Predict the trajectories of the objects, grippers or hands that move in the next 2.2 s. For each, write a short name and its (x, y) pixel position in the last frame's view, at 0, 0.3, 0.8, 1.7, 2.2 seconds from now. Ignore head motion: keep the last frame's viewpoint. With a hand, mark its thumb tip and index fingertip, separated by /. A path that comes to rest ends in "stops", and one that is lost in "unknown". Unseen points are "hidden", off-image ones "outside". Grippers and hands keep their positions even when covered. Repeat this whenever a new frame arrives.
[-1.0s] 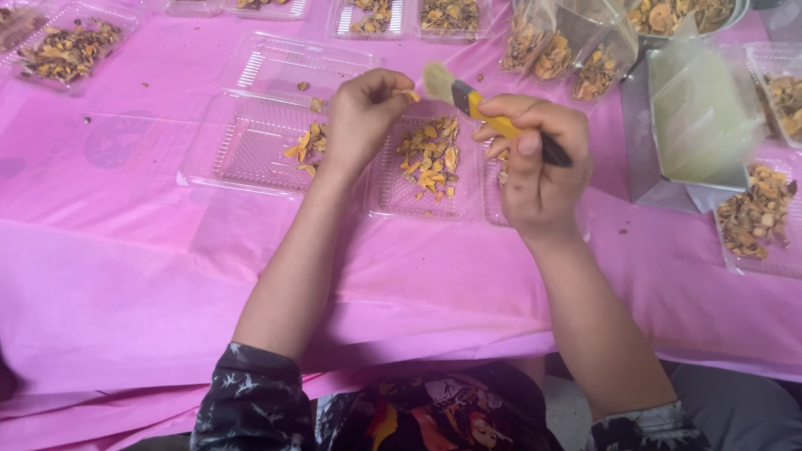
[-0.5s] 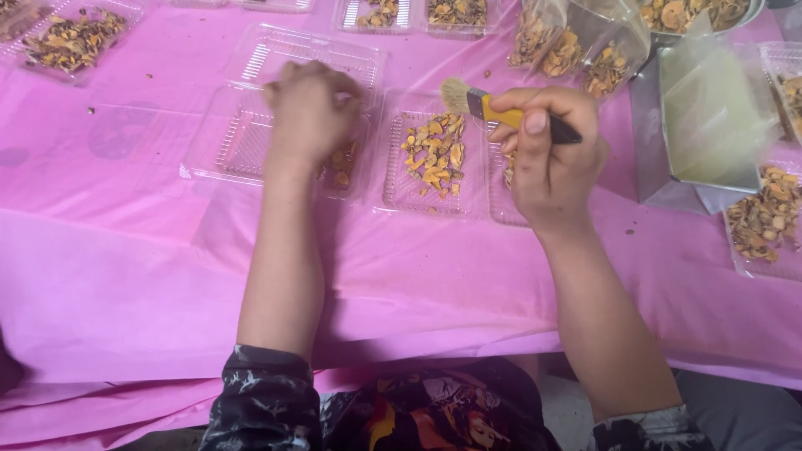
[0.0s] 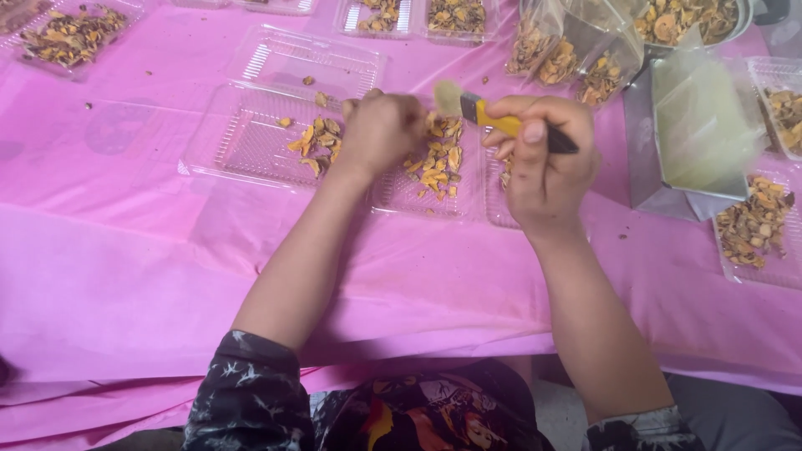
yellow and black handled brush: (504, 121) (485, 137) (496, 123) (490, 140) (500, 126)
small dried yellow slice: hidden (426, 91) (371, 88) (274, 82) (274, 82)
left hand: (420, 120)/(412, 137) (420, 95)/(420, 102) (311, 112)/(313, 100) (420, 96)/(411, 118) (371, 128)/(354, 112)
right hand: (532, 127)/(523, 115) (507, 129)/(495, 126) (524, 125)/(509, 112) (519, 131)/(508, 129) (528, 116)/(517, 114)

